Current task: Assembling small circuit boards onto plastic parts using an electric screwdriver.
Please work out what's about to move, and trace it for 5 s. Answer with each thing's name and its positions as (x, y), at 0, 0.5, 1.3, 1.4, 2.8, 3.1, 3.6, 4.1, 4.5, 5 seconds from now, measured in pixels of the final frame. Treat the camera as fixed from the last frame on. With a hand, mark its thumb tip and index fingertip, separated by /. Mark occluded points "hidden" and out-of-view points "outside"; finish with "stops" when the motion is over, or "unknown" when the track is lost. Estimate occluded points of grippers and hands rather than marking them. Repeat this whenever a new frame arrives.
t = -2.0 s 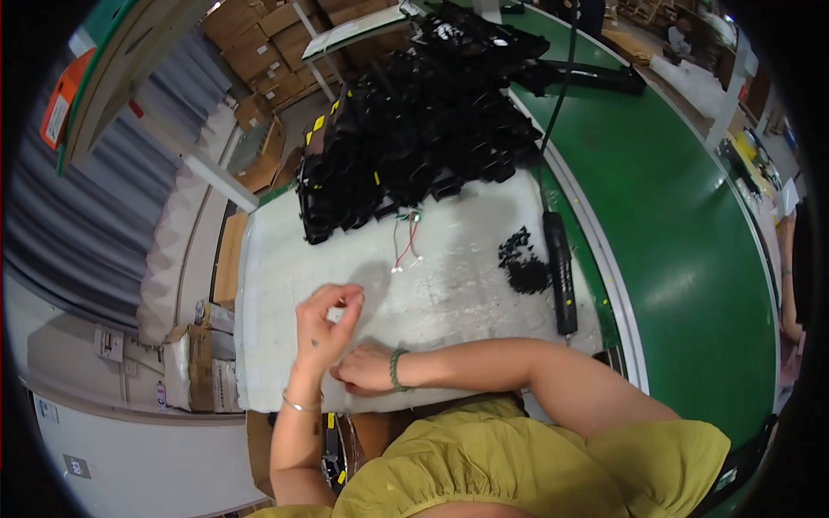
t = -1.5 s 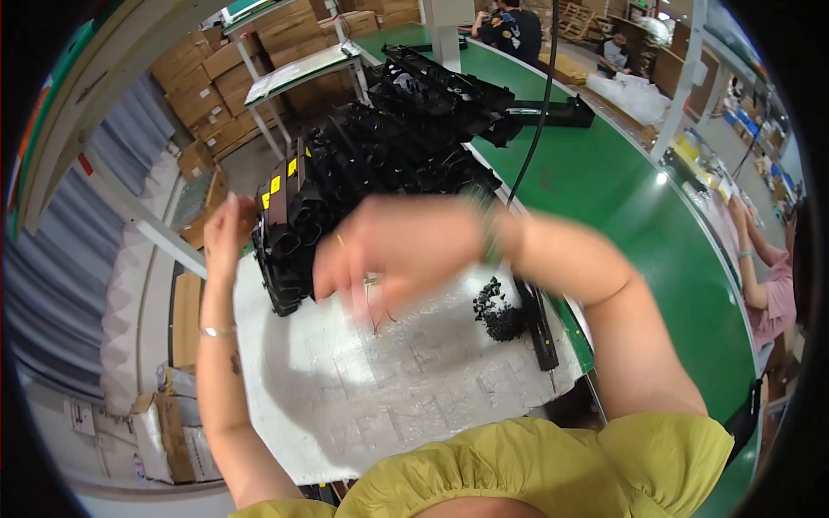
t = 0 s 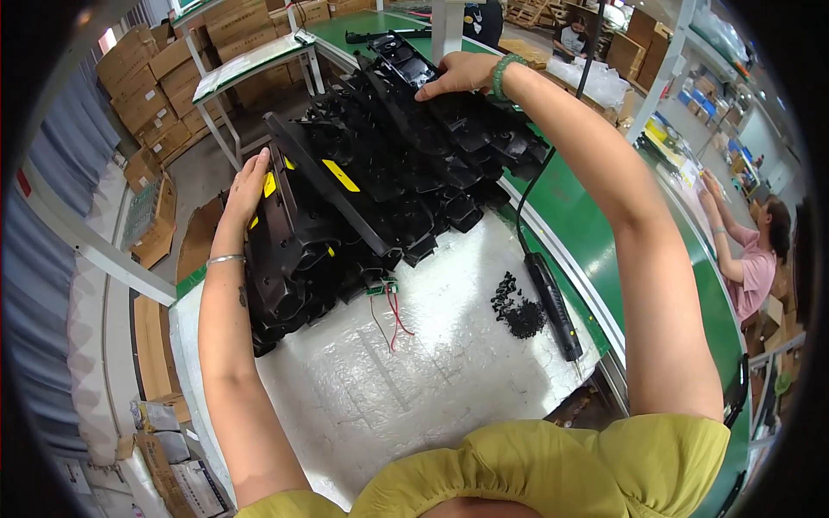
black plastic panel: (408, 65) (405, 64) (430, 120) (436, 159) (430, 415) stops
black plastic panel: hidden hidden hidden hidden (507, 218) (347, 286) (400, 338) (388, 389) (388, 404) (392, 404)
black plastic panel: hidden hidden hidden hidden (598, 207) (598, 207) (584, 203) (609, 205) (365, 381) (390, 366)
left hand: (260, 151)/(260, 154) (330, 125)/(318, 89) (460, 217)/(412, 148) (467, 239)/(422, 165) (416, 469)/(387, 395) (366, 383)/(338, 319) (364, 380)/(363, 337) (392, 453)/(373, 411) (393, 466)/(362, 423) (448, 345)/(440, 298)
right hand: (416, 101)/(454, 89) (411, 98)/(439, 75) (434, 133)/(425, 112) (437, 184)/(422, 150) (477, 260)/(501, 212) (509, 254)/(502, 217) (595, 187)/(587, 179) (629, 205)/(623, 187) (359, 371)/(349, 359) (566, 190)/(569, 190)

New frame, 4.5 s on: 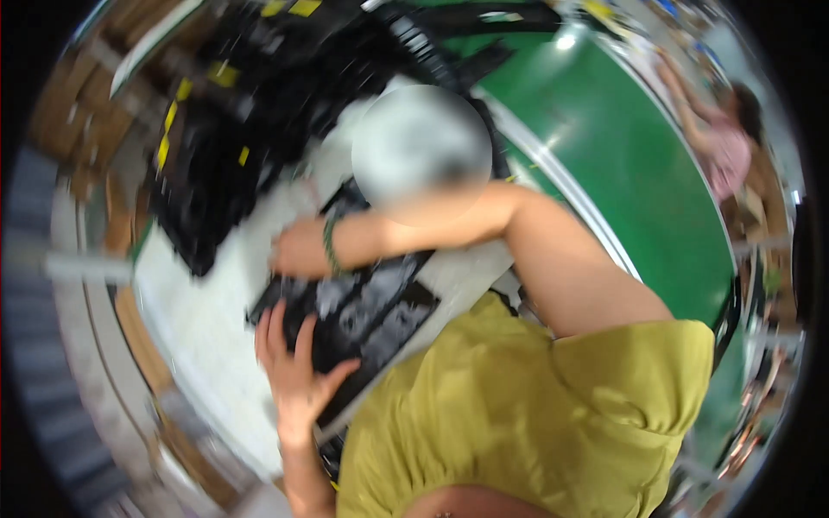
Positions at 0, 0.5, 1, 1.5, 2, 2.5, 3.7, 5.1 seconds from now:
black plastic panel: hidden (486, 66) (489, 66) (558, 48) (195, 318) (169, 349) (184, 376) (162, 328)
black plastic panel: (421, 52) (421, 52) (402, 36) (352, 49) (170, 158) (171, 357) (197, 359) hidden
black trim with yellow label: hidden hidden hidden outside outside outside (112, 315) hidden
left hand: (351, 363)/(305, 323) (356, 209)/(342, 164) (410, 53)/(401, 50) (305, 31)/(344, 32) (145, 297)/(178, 215) (156, 349)/(160, 329) (147, 298)/(143, 283) (224, 75)/(170, 73)
right hand: (294, 269)/(282, 261) (484, 46)/(490, 48) (489, 67)/(511, 57) (577, 49)/(582, 31) (370, 15)/outside (413, 21)/(417, 3) (132, 306)/(125, 289) (196, 47)/(211, 36)

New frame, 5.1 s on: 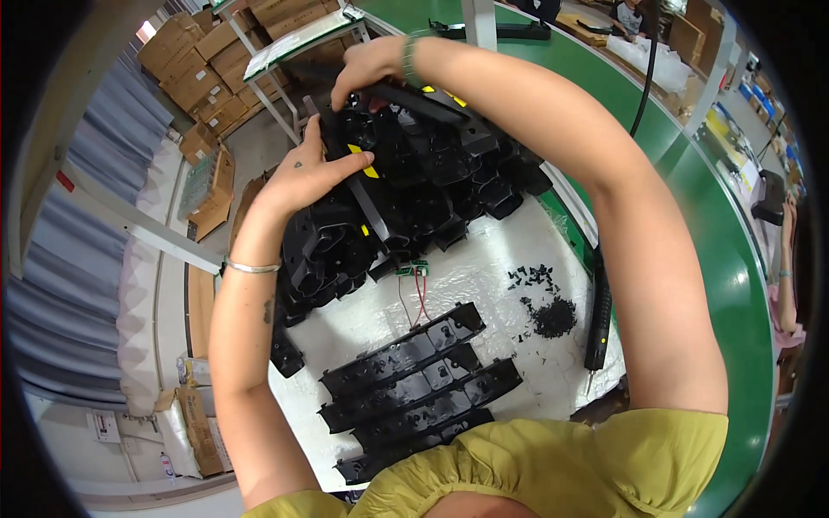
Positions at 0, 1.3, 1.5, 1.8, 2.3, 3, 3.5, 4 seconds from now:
black plastic panel: (363, 123) (334, 259) (255, 343) (270, 320) (277, 343) stops
black trim with yellow label: (408, 100) (388, 228) (352, 315) (252, 305) (248, 312) (247, 319) stops
left hand: (374, 157)/(317, 118) (304, 203)/(301, 164) (245, 290)/(236, 261) (226, 285)/(215, 274) (239, 315)/(227, 299) (325, 424)/(307, 391) (327, 439)/(312, 397) (345, 408)/(338, 390)
right hand: (349, 107)/(365, 98) (361, 255)/(355, 210) (277, 293)/(299, 297) (211, 277)/(227, 258) (247, 299)/(248, 281) (435, 322)/(423, 306) (497, 335)/(473, 313) (591, 281)/(592, 253)

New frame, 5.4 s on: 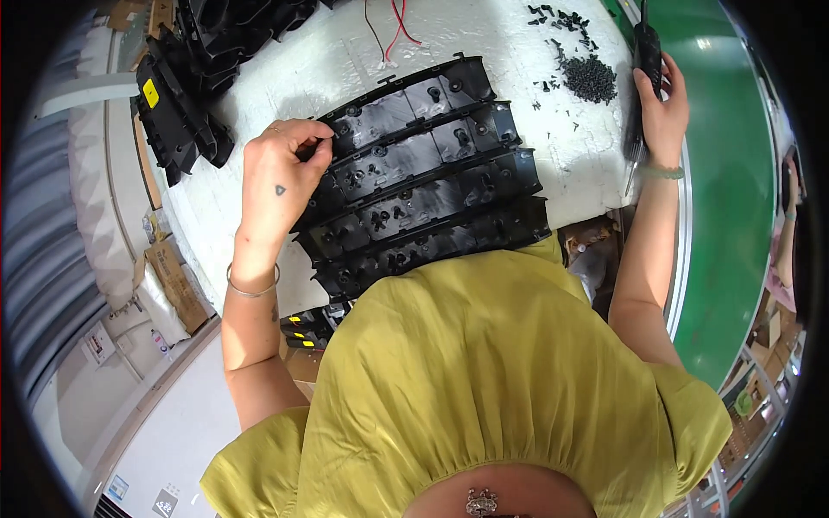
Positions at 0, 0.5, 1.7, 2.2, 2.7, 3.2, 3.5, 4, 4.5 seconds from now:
left hand: (322, 142)/(327, 130) (320, 138)/(327, 128) (338, 187)/(335, 176) (354, 184)/(351, 170) (434, 100)/(441, 89) (542, 42)/(547, 38) (417, 97)/(423, 78) (383, 232)/(379, 223) (380, 227)/(376, 217)
right hand: (636, 68)/(658, 53) (633, 68)/(656, 52) (643, 67)/(663, 56) (644, 66)/(664, 58) (633, 74)/(657, 58) (630, 76)/(655, 60) (653, 77)/(674, 66) (653, 72)/(670, 62) (656, 70)/(674, 61)

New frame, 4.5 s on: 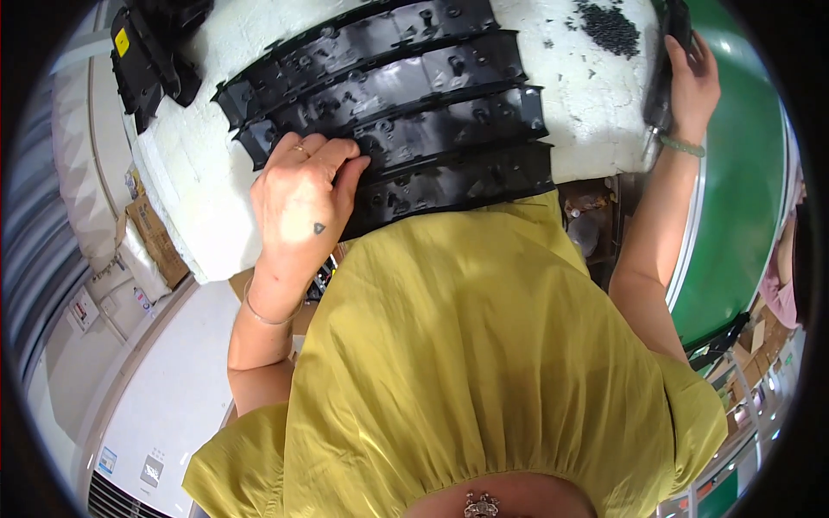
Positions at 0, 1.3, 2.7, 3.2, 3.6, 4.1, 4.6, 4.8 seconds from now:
black plastic panel: (421, 189) (421, 189) (428, 172) (408, 172) stops
black electric screwdriver: hidden hidden (722, 53) (738, 85) (764, 230) (760, 327) (772, 195) (773, 205)
left hand: (351, 164)/(346, 153) (347, 201)/(343, 177) (411, 201)/(387, 132) (439, 165)/(415, 112) (528, 111)/(522, 89) (510, 108)/(496, 93) outside outside

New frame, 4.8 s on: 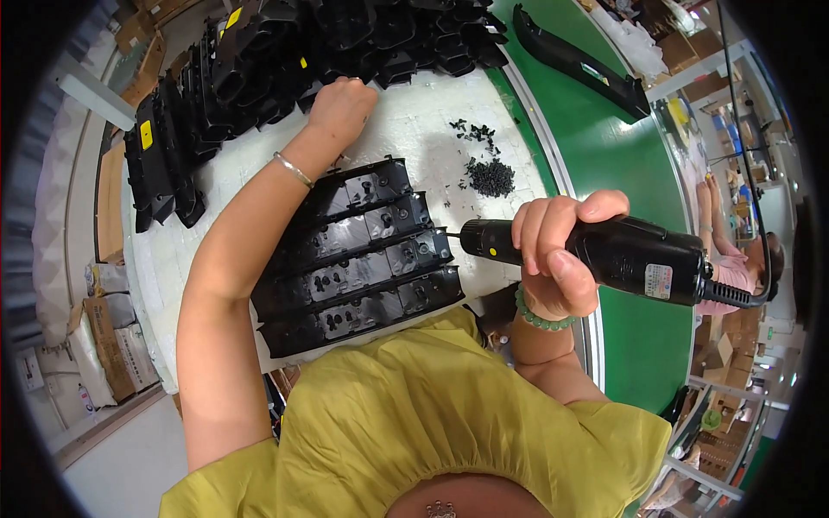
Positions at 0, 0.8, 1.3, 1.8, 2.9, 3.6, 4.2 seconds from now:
black electric screwdriver: (589, 250) (568, 263) (423, 367) (401, 386) (427, 405) (549, 183) (573, 273)
small green circuit board with wires: hidden (261, 118) (340, 326) (347, 319) (346, 317) (344, 320) (342, 324)
left hand: (353, 109)/(354, 108) (261, 130)/(259, 100) (335, 333)/(331, 325) (343, 325)/(342, 320) (337, 325)/(338, 320) (355, 300)/(353, 289) (442, 246)/(439, 232)
right hand: (553, 261)/(591, 200) (543, 272)/(582, 196) (455, 418)/(453, 363) (404, 419)/(402, 393) (384, 417)/(386, 392) (530, 169)/(541, 140) (628, 298)/(652, 249)

